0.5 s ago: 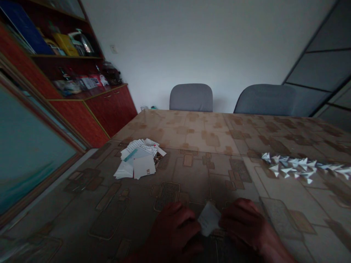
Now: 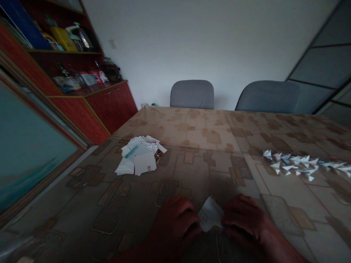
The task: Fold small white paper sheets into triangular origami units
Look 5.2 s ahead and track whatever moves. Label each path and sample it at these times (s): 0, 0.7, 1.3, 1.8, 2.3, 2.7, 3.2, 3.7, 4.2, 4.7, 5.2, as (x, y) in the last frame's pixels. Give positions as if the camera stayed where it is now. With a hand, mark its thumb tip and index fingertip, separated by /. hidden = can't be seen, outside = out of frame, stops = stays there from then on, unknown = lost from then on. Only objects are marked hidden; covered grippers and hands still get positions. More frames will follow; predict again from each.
small printed paper square: (210, 214) (211, 209) (210, 208) (211, 203) (219, 190) (219, 188) (223, 190) (222, 188) (222, 189) (221, 190) (221, 191)
left hand: (199, 225)/(198, 225) (202, 221)/(201, 220) (220, 255)/(220, 233) (219, 247)/(223, 227) (226, 232)/(230, 211) (228, 234)/(230, 210) (226, 230)/(231, 211) (226, 231)/(231, 211) (226, 230)/(232, 211) (228, 232)/(230, 214) (221, 229)/(225, 213)
right hand: (225, 226)/(226, 232) (225, 209)/(228, 220) (225, 210)/(231, 220) (226, 204)/(231, 214) (232, 191)/(236, 200) (232, 190)/(237, 200) (243, 194)/(240, 200) (238, 211)/(228, 197) (239, 215)/(233, 198) (240, 216)/(236, 199) (242, 216)/(236, 200)

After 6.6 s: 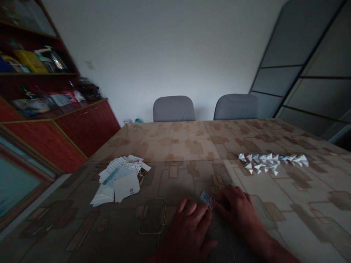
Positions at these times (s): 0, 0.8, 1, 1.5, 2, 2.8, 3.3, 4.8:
small printed paper square: (206, 199) (203, 201) (203, 203) (208, 202) (208, 204) (207, 212) (213, 216) (207, 208)
left hand: (220, 246)/(214, 214) (209, 250)/(199, 218) (208, 249)/(198, 217) (201, 217)/(204, 214) (198, 204)/(201, 211) (193, 212)/(199, 216) (198, 212)/(203, 218) (200, 196)/(201, 198)
right hand: (216, 202)/(220, 206) (208, 202)/(210, 193) (216, 200)/(217, 191) (224, 202)/(213, 197) (213, 205)/(212, 209) (229, 197)/(229, 202) (216, 203)/(220, 212) (219, 213)/(214, 205)

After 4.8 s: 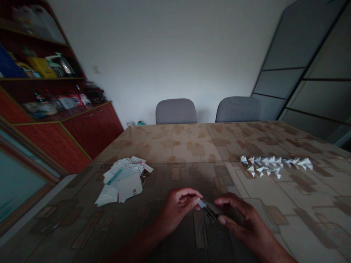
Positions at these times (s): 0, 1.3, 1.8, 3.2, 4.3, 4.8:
small printed paper square: (208, 210) (209, 222) (210, 222) (206, 211) (206, 213) (208, 211)
left hand: (201, 198)/(202, 199) (196, 211)/(203, 192) (193, 234)/(206, 226) (199, 220)/(207, 215) (193, 233)/(199, 222) (196, 233)/(201, 223)
right hand: (220, 216)/(215, 207) (227, 222)/(208, 215) (226, 227)/(212, 223) (216, 212)/(221, 217) (215, 211)/(221, 216) (209, 216)/(210, 201)

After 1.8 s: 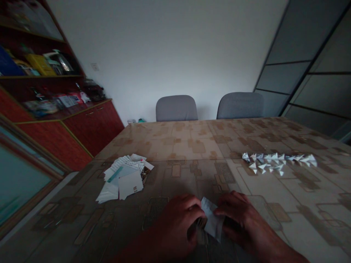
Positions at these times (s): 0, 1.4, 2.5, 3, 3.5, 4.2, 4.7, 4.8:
small printed paper square: (211, 219) (207, 208) (207, 210) (209, 207) (209, 210) (209, 211) (212, 214) (216, 209)
left hand: (194, 230)/(207, 223) (200, 216)/(208, 212) (194, 229)/(200, 219) (197, 230)/(202, 220) (199, 225)/(199, 221) (200, 211)/(204, 214) (193, 207)/(199, 209) (188, 201)/(194, 203)
right hand: (227, 224)/(214, 219) (217, 209)/(222, 213) (216, 208)/(222, 213) (210, 212)/(211, 198) (229, 206)/(222, 187) (214, 211)/(213, 218) (221, 207)/(223, 219) (226, 203)/(228, 215)

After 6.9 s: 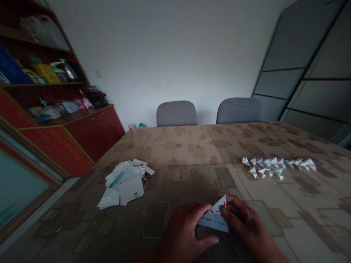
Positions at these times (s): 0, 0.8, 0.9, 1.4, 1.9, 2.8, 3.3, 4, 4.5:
small printed paper square: (217, 217) (219, 212) (220, 214) (216, 219) (216, 223) (212, 217) (211, 215) stops
left hand: (213, 241)/(212, 209) (214, 224)/(216, 216) (213, 222)/(215, 217) (208, 211)/(211, 227) (206, 219)/(208, 223) (207, 231)/(204, 232) (202, 220)/(200, 223) outside/(213, 233) outside/(212, 231)
right hand: (223, 208)/(216, 199) (228, 205)/(215, 199) (228, 205)/(216, 200) (220, 214)/(219, 218) (223, 224)/(221, 223) (219, 226)/(221, 230) (216, 211)/(224, 219) (216, 208)/(225, 218) (217, 209)/(223, 217)

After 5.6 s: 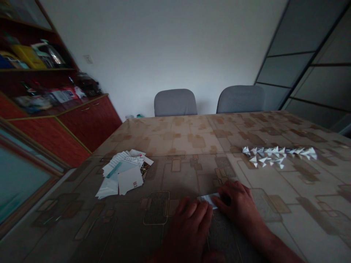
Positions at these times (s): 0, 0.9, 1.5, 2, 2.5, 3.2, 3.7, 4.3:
small printed paper square: (209, 201) (211, 200) (209, 202) (209, 201) (214, 214) (223, 208) (215, 218) (210, 204)
left hand: (228, 262)/(214, 210) outside/(214, 210) (208, 220)/(205, 212) (202, 204)/(202, 211) (204, 210)/(209, 214) (195, 195)/(200, 197) (205, 211)/(208, 219) (201, 195)/(194, 201)
right hand: (217, 197)/(222, 202) (220, 199)/(219, 178) (219, 200)/(211, 199) (216, 207)/(211, 203) (219, 207)/(218, 214) (230, 197)/(231, 205) (220, 209)/(220, 216) (231, 187)/(231, 197)

